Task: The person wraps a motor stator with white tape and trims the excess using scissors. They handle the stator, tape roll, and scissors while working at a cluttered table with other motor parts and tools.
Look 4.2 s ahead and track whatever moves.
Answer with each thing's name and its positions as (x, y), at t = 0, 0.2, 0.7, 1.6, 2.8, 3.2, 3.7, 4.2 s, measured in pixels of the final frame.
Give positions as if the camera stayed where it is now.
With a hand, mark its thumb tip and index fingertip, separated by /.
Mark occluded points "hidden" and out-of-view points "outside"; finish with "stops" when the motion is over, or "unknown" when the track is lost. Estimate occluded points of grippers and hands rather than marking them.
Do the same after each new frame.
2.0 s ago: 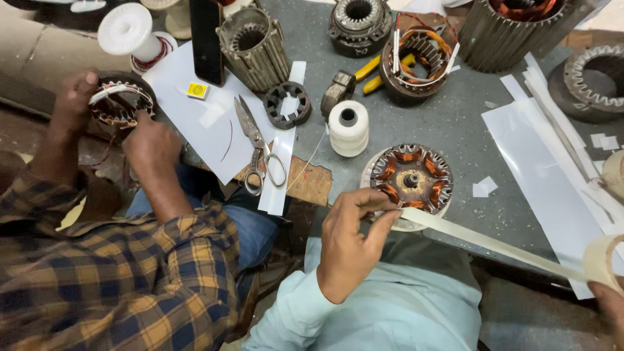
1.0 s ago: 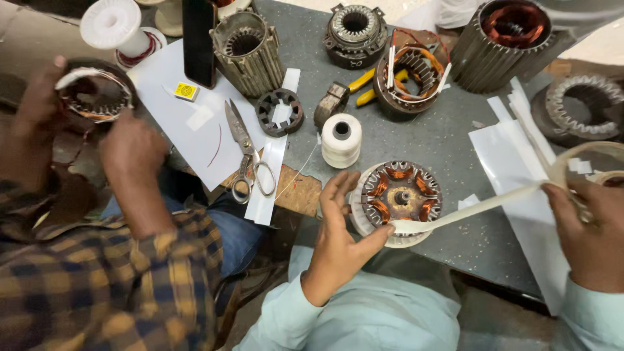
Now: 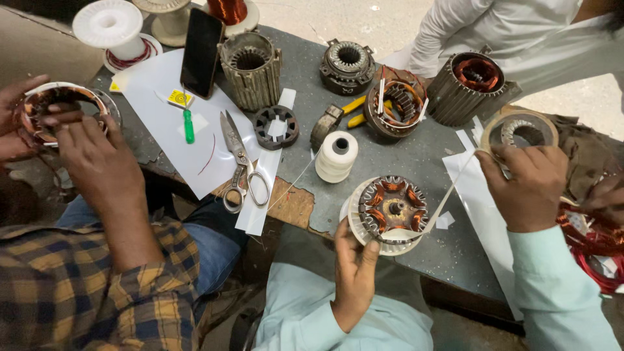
roll of white tape: (520, 143) (531, 179) (537, 264) (513, 198) (520, 260) (490, 199) (479, 273) (464, 305)
left hand: (375, 246)/(354, 216) (363, 208)/(368, 185) (390, 239)/(384, 216) (365, 244)/(334, 217) (396, 280)/(394, 246) (373, 254)/(366, 235) (345, 224)/(344, 207) (359, 246)/(380, 234)
right hand: (479, 156)/(495, 157) (494, 196)/(512, 197) (522, 298)/(513, 284) (486, 215)/(501, 210) (493, 286)/(501, 279) (469, 221)/(483, 215) (473, 314)/(470, 305) (457, 348)/(457, 334)

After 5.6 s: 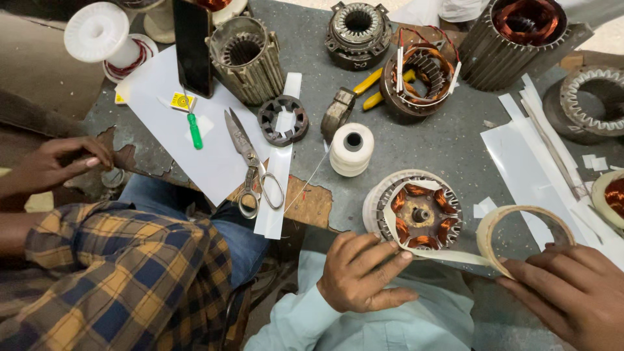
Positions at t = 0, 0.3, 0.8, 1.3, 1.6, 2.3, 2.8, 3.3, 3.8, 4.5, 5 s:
copper-wound stator with central shaft: (420, 214) (419, 215) (411, 218) (420, 211) (414, 212) (412, 211) (408, 222) stops
roll of white tape: (526, 244) (525, 266) (521, 210) (516, 250) (513, 242) (509, 183) (489, 234) (479, 254) (493, 235) (471, 272) (487, 240)
left hand: (416, 300)/(406, 256) (419, 287)/(410, 253) (378, 254)/(351, 220) (366, 240)/(367, 230) (421, 295)/(414, 256) (392, 255)/(399, 246) (360, 217)/(369, 191) (385, 268)/(379, 246) (410, 288)/(410, 263) (409, 295)/(407, 264) (416, 293)/(413, 266)
right hand: (508, 287)/(509, 262) (524, 316)/(516, 291) (499, 245)/(511, 230) (500, 293)/(505, 271) (498, 286)/(503, 262) (486, 218)/(499, 208) (481, 287)/(477, 254) (476, 305)/(474, 281) (481, 281)/(493, 263) (474, 325)/(474, 304) (475, 285)/(484, 264)

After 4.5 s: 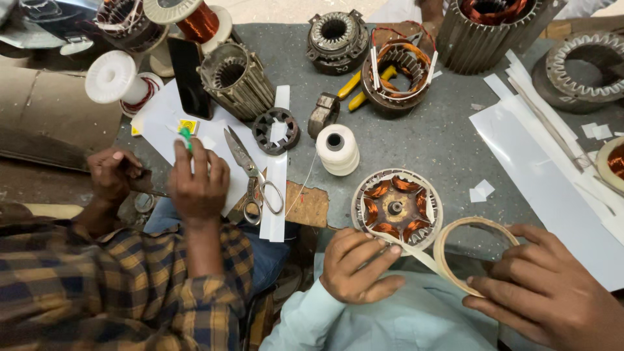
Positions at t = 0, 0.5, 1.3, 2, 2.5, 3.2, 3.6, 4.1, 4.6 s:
copper-wound stator with central shaft: (395, 208) (393, 207) (402, 209) (433, 203) (415, 186) (404, 197) (399, 203) (397, 201) (389, 207)
roll of white tape: (477, 255) (485, 220) (461, 191) (458, 184) (465, 181) (562, 194) stops
left hand: (404, 281)/(395, 250) (411, 278)/(401, 251) (434, 267)/(435, 247) (442, 234)/(442, 219) (434, 221)/(436, 216) (440, 238)/(439, 216) (436, 239)/(428, 214) (435, 234)/(427, 212) (388, 250)/(375, 249)
right hand: (477, 306)/(475, 285) (471, 266)/(476, 243) (464, 240)/(467, 220) (456, 237)/(467, 216) (470, 217)/(477, 218) (451, 220)/(447, 206) (444, 218)/(443, 209) (440, 217)/(440, 210) (432, 217)/(430, 207)

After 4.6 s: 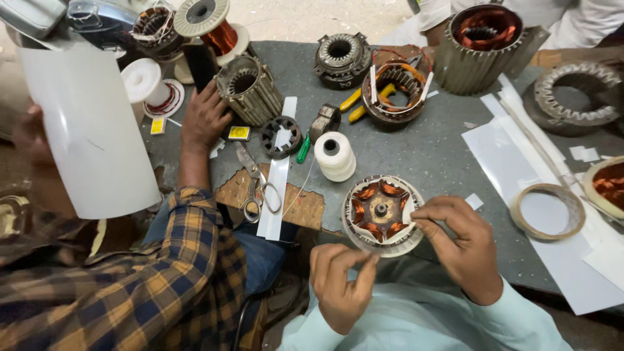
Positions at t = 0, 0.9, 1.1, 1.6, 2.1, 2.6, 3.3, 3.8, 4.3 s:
left hand: (377, 249)/(365, 245) (390, 244)/(381, 245) (387, 241)/(371, 241) (388, 246)/(387, 232) (395, 245)/(391, 233) (417, 285)/(332, 228) (387, 245)/(385, 232) (386, 245)/(383, 233) (408, 287)/(334, 221)
right hand: (419, 222)/(418, 212) (420, 219)/(419, 214) (415, 221)/(419, 212) (410, 227)/(417, 215) (411, 230)/(404, 226) (423, 214)/(413, 214) (408, 234)/(405, 228) (404, 232)/(396, 225) (420, 234)/(417, 219)

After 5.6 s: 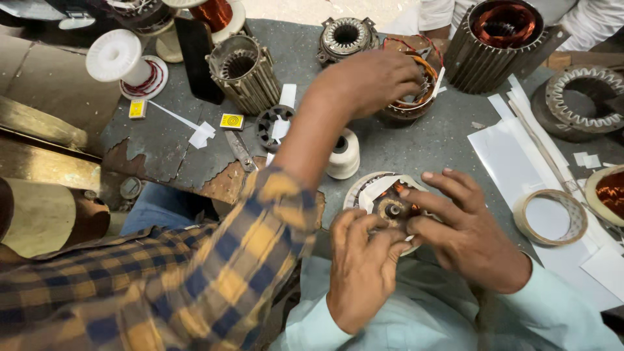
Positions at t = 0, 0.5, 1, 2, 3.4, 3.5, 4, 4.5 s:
left hand: (398, 244)/(398, 233) (401, 258)/(344, 190) (400, 240)/(391, 236) (410, 275)/(364, 232) (404, 249)/(396, 229) (403, 247)/(398, 231) (421, 268)/(350, 202) (395, 238)/(390, 228)
right hand: (418, 232)/(414, 226) (415, 241)/(404, 240) (422, 227)/(439, 197) (446, 207)/(437, 193) (418, 239)/(410, 222) (415, 237)/(410, 228) (426, 238)/(411, 236) (414, 236)/(419, 222)

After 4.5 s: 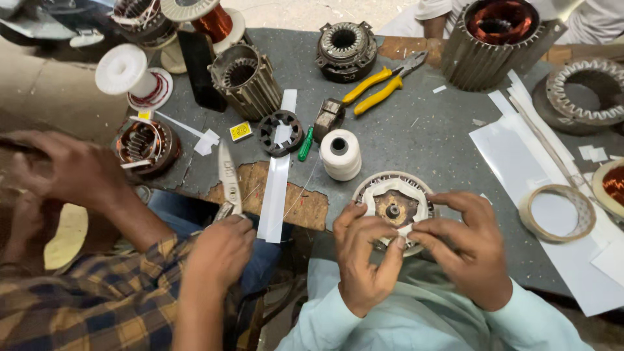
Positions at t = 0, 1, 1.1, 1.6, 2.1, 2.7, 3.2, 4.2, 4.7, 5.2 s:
copper-wound stator with central shaft: (393, 210) (396, 209) (397, 212) (392, 222) outside (427, 248) (395, 239) (436, 259) (421, 226) (408, 219)
roll of white tape: (557, 213) (557, 213) (557, 213) (557, 213) (557, 213) (557, 213) (422, 213) (401, 219) (389, 222) (389, 222)
empty white plastic spool: (393, 212) (393, 212) (393, 212) (382, 223) (425, 104) (436, 105) stops
left hand: (397, 240)/(392, 230) (385, 240)/(391, 222) (376, 241)/(391, 226) (361, 240)/(343, 206) (407, 110)/(400, 94) (391, 240)/(391, 226) (359, 229)/(362, 217) (413, 248)/(427, 230) (367, 211)/(367, 201) (394, 233)/(387, 216)
right hand: (416, 238)/(421, 224) (424, 239)/(424, 210) (424, 240)/(424, 212) (376, 259)/(381, 194) outside (481, 252)/(459, 230) (433, 259)/(423, 239) (512, 227)/(415, 229) (400, 265)/(435, 187) (421, 237)/(424, 190)

